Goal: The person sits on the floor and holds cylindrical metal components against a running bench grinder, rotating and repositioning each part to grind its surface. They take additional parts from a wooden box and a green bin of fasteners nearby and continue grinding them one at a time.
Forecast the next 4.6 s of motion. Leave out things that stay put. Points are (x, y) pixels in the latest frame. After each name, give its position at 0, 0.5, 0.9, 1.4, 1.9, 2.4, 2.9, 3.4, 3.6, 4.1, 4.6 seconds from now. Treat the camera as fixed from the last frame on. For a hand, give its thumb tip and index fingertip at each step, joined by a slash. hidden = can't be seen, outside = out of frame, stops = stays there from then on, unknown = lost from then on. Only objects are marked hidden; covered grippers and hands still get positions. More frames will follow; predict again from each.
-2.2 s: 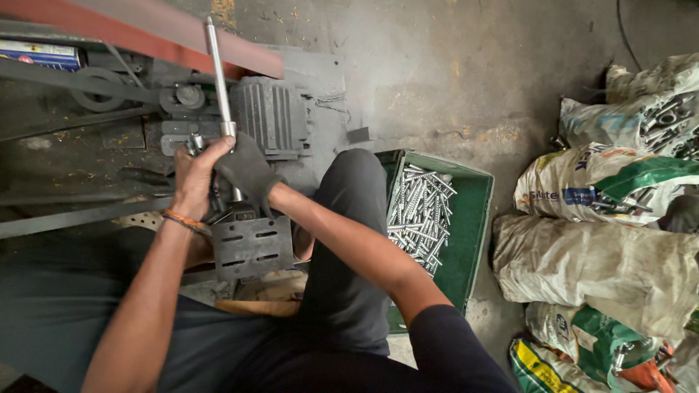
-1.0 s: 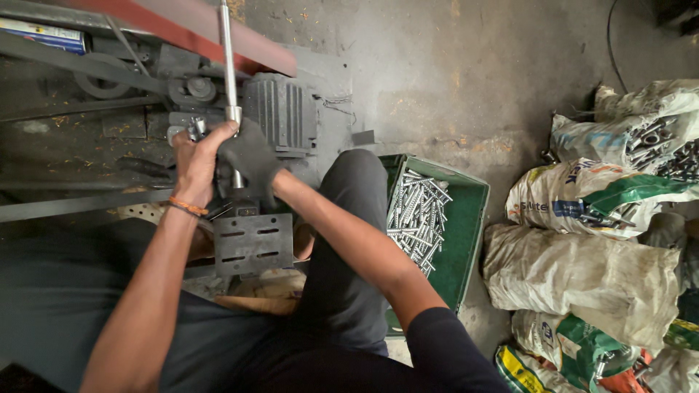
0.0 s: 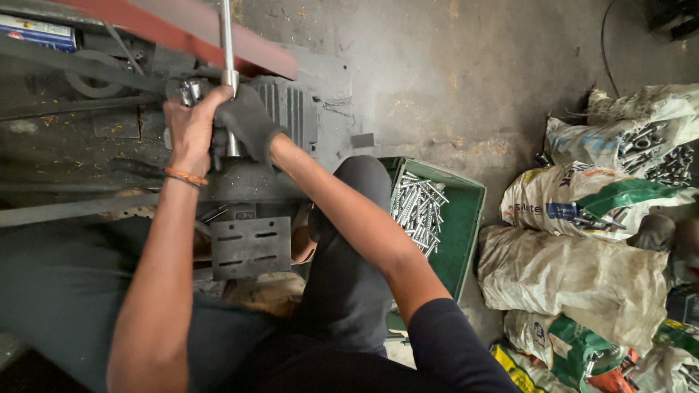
steel mandrel rod with handle: (230, 76) (228, 64) (223, 58) (220, 50) (218, 50) (217, 50) (215, 49) (207, 59) (205, 74) (210, 113) (217, 127)
perforated steel tube: (227, 33) (225, 24) (221, 23) (218, 18) (218, 16) (217, 15) (215, 12) (204, 12) (199, 18) (202, 55) (164, 64)
bunch of perforated steel tubes: (194, 107) (192, 97) (183, 95) (176, 94) (173, 96) (173, 96) (171, 95) (166, 109) (162, 127) (173, 169) (126, 158)
left hand: (227, 90)/(217, 89) (220, 72)/(219, 75) (208, 67)/(181, 80) (202, 65)/(196, 91) (199, 67)/(192, 88) (196, 67)/(189, 87) (194, 67)/(189, 90) (187, 82)/(186, 101) (181, 100)/(183, 121) (191, 140)/(193, 165) (160, 138)/(135, 121)
right hand: (210, 99)/(207, 103) (204, 88)/(203, 92) (202, 78)/(205, 88) (196, 61)/(193, 89) (194, 62)/(185, 87) (194, 60)/(188, 85) (189, 70)/(183, 87) (184, 72)/(180, 97) (181, 104)/(172, 109) (189, 153)/(186, 148) (205, 159)/(203, 143)

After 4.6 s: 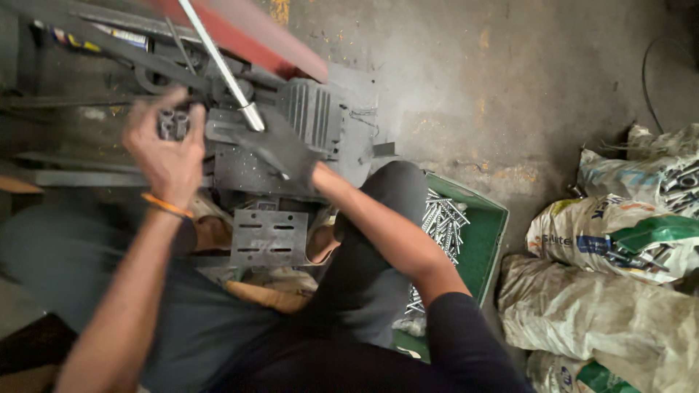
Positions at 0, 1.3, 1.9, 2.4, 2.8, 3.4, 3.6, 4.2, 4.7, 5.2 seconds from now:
steel mandrel rod with handle: (250, 111) (268, 143) (279, 116) (262, 105) (258, 83) (262, 53) (265, 53) (261, 55) (358, 100) (430, 264)
perforated steel tube: (214, 52) (164, 59) (271, 61) (261, 52) (256, 36) (263, 25) (268, 24) (264, 25) (395, 48) hidden
bunch of perforated steel tubes: (171, 123) (140, 98) (207, 118) (179, 105) (185, 104) (195, 105) (194, 106) (200, 109) (199, 91) (204, 94)
left hand: (201, 110)/(184, 94) (134, 27)/(150, 51) (227, 77)/(221, 94) (177, 51)/(177, 71) (182, 49)/(187, 71) (194, 51)/(207, 71) (190, 52)/(192, 72) (189, 58)/(206, 78) (186, 64)/(186, 59) (185, 57)/(195, 54)
right hand: (237, 137)/(236, 125) (287, 170)/(300, 182) (260, 131)/(267, 141) (239, 119)/(250, 133) (233, 92)/(240, 112) (239, 60)/(240, 80) (237, 56)/(236, 73) (233, 62)/(232, 70) (335, 100)/(332, 114) (453, 237)/(452, 256)

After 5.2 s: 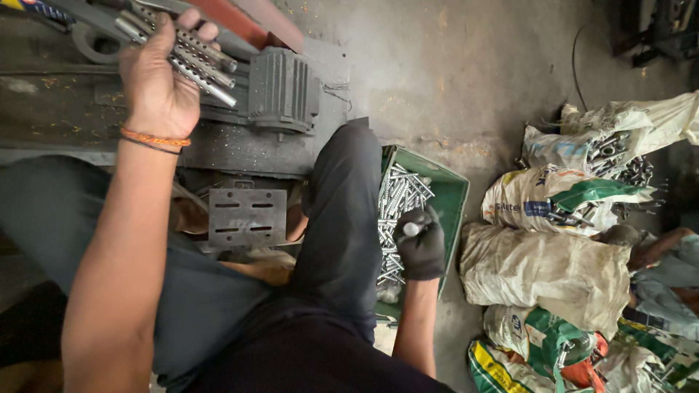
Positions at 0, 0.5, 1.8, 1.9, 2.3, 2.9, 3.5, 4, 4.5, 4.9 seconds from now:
steel mandrel rod with handle: (412, 228) (305, 184) (272, 152) (273, 153) (275, 153) (287, 146) (245, 83) (241, 87) (235, 83) (228, 84)
perforated steel tube: hidden hidden (228, 30) (231, 32) (221, 36) (274, 75) (234, 21) (239, 27) (239, 27) (233, 26)
bunch of perforated steel tubes: (180, 58) (183, 66) (210, 78) (212, 78) (201, 82) (243, 121) (184, 97) (213, 120) (209, 111) (203, 112)
left hand: (158, 14)/(167, 12) (163, 19)/(172, 21) (235, 54)/(245, 48) (237, 56)/(245, 48) (238, 63)/(234, 49) (273, 100)/(283, 91) (194, 54)/(200, 59) (226, 85)/(233, 98) (229, 87)/(235, 94) (222, 88)/(228, 94)
right hand: (431, 203)/(431, 219) (306, 203)/(299, 206) (263, 181)/(269, 195) (261, 181)/(275, 199) (260, 176)/(273, 175) (262, 168)/(268, 176) (222, 99)/(230, 104) (218, 98)/(220, 109) (215, 101)/(214, 109) (206, 98)/(207, 104)

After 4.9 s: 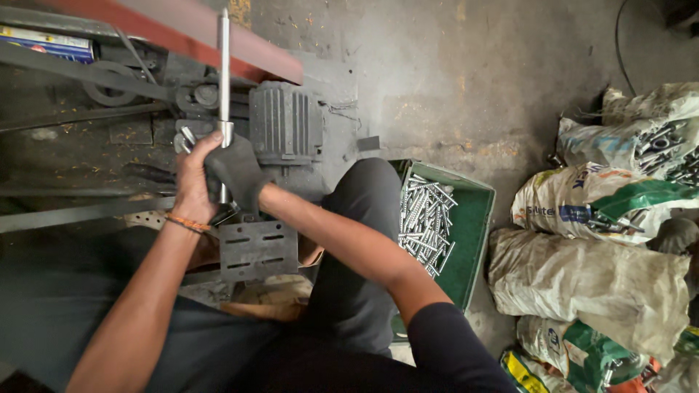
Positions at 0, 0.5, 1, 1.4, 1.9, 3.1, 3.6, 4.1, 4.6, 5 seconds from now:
steel mandrel rod with handle: (224, 129) (223, 126) (218, 121) (217, 113) (214, 104) (208, 61) (208, 53) stops
perforated steel tube: (225, 69) (222, 65) (217, 59) (216, 53) (213, 46) (206, 22) (208, 18) stops
bunch of perforated steel tubes: (200, 162) (198, 161) (193, 156) (193, 152) (192, 148) (185, 113) stops
left hand: (217, 136)/(225, 138) (212, 132)/(217, 136) (198, 126)/(208, 131) (193, 117)/(203, 124) (190, 108)/(199, 114) (164, 62)/(188, 79) (154, 65)/(179, 76) stops
right hand: (203, 146)/(205, 150) (200, 149)/(203, 158) (194, 139)/(201, 155) (193, 138)/(203, 156) (190, 135)/(200, 150) (182, 91)/(189, 105) (178, 90)/(173, 89) (175, 91)/(177, 97) (178, 82)/(180, 97) (176, 90)/(172, 92)

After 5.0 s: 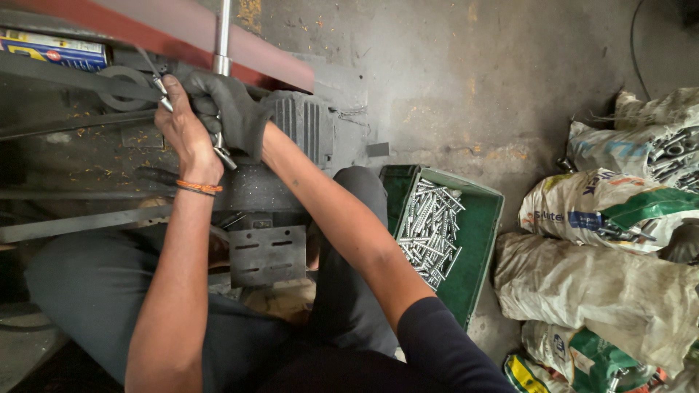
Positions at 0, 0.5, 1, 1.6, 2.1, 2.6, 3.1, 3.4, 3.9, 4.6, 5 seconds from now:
steel mandrel rod with handle: (222, 64) (219, 68) (221, 101) (239, 140) (233, 145) (253, 155) (251, 176) (256, 173) (261, 145) (224, 132) (215, 114)
perforated steel tube: (224, 27) (219, 28) (218, 43) (237, 84) (186, 92) (77, 103) (26, 107) (95, 104) (246, 90) (218, 69) (210, 52)
bunch of perforated steel tubes: (194, 121) (194, 127) (201, 162) (219, 200) (139, 170) outside (27, 184) (57, 178) (222, 186) (210, 189) (199, 177)
left hand: (166, 78)/(192, 86) (164, 83)/(191, 95) (171, 123)/(197, 124) (192, 168)/(217, 168) (165, 150)/(149, 156) outside outside (59, 99)/(47, 117) (239, 144)/(241, 154) (199, 142)/(213, 147) (184, 122)/(201, 133)
right hand: (189, 103)/(185, 105) (190, 107)/(187, 110) (193, 142)/(194, 139) (213, 180)/(217, 186) (204, 178)/(205, 152) (263, 186)/(258, 168) (265, 209)/(268, 197) (262, 205)/(271, 191) (246, 170)/(241, 169) (207, 161)/(214, 178) (201, 165)/(200, 160)

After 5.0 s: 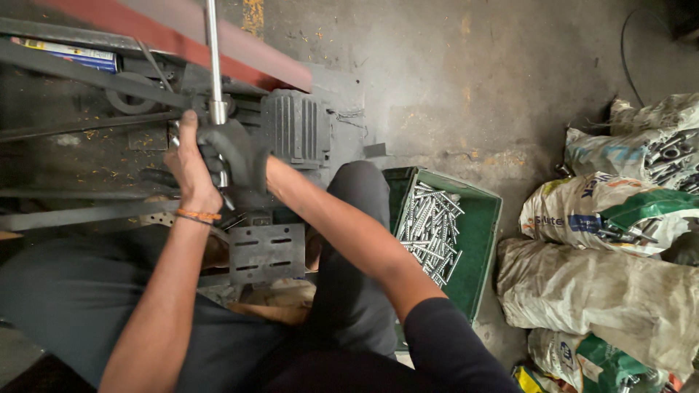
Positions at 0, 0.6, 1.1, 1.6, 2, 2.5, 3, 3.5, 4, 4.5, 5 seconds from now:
steel mandrel rod with handle: (217, 108) (222, 75) (219, 58) (233, 68) (441, 203) (412, 229) (297, 239) (280, 204) (272, 213) (270, 218) (265, 141)
perforated steel tube: (214, 49) (223, 37) (218, 29) (232, 28) (477, 178) hidden hidden hidden hidden hidden hidden
perforated steel tube: hidden hidden hidden hidden (193, 123) (193, 115) (182, 130) (206, 98) (214, 102) (212, 107) (247, 84)
bunch of perforated steel tubes: (201, 167) (200, 143) (196, 131) (199, 139) (197, 137) (195, 142) (184, 151) (208, 162) (200, 162) (204, 169) (223, 168)
left hand: (188, 114)/(204, 126) (188, 84)/(204, 109) (188, 75)/(197, 97) (174, 75)/(205, 102) (153, 93)/(156, 84) (135, 85)/(168, 94) (126, 92)/(163, 102) (214, 107)/(236, 121) (218, 117)/(234, 109) (228, 123)/(253, 113) (223, 122)/(245, 127)
right hand: (202, 156)/(202, 151) (195, 95)/(202, 107) (183, 87)/(182, 97) (205, 78)/(208, 87) (421, 195)/(426, 225) (411, 252)/(389, 261) (300, 267)/(301, 253) (274, 224)/(272, 213) (262, 240)/(269, 246) (253, 243)/(258, 242) (242, 150)/(244, 152)

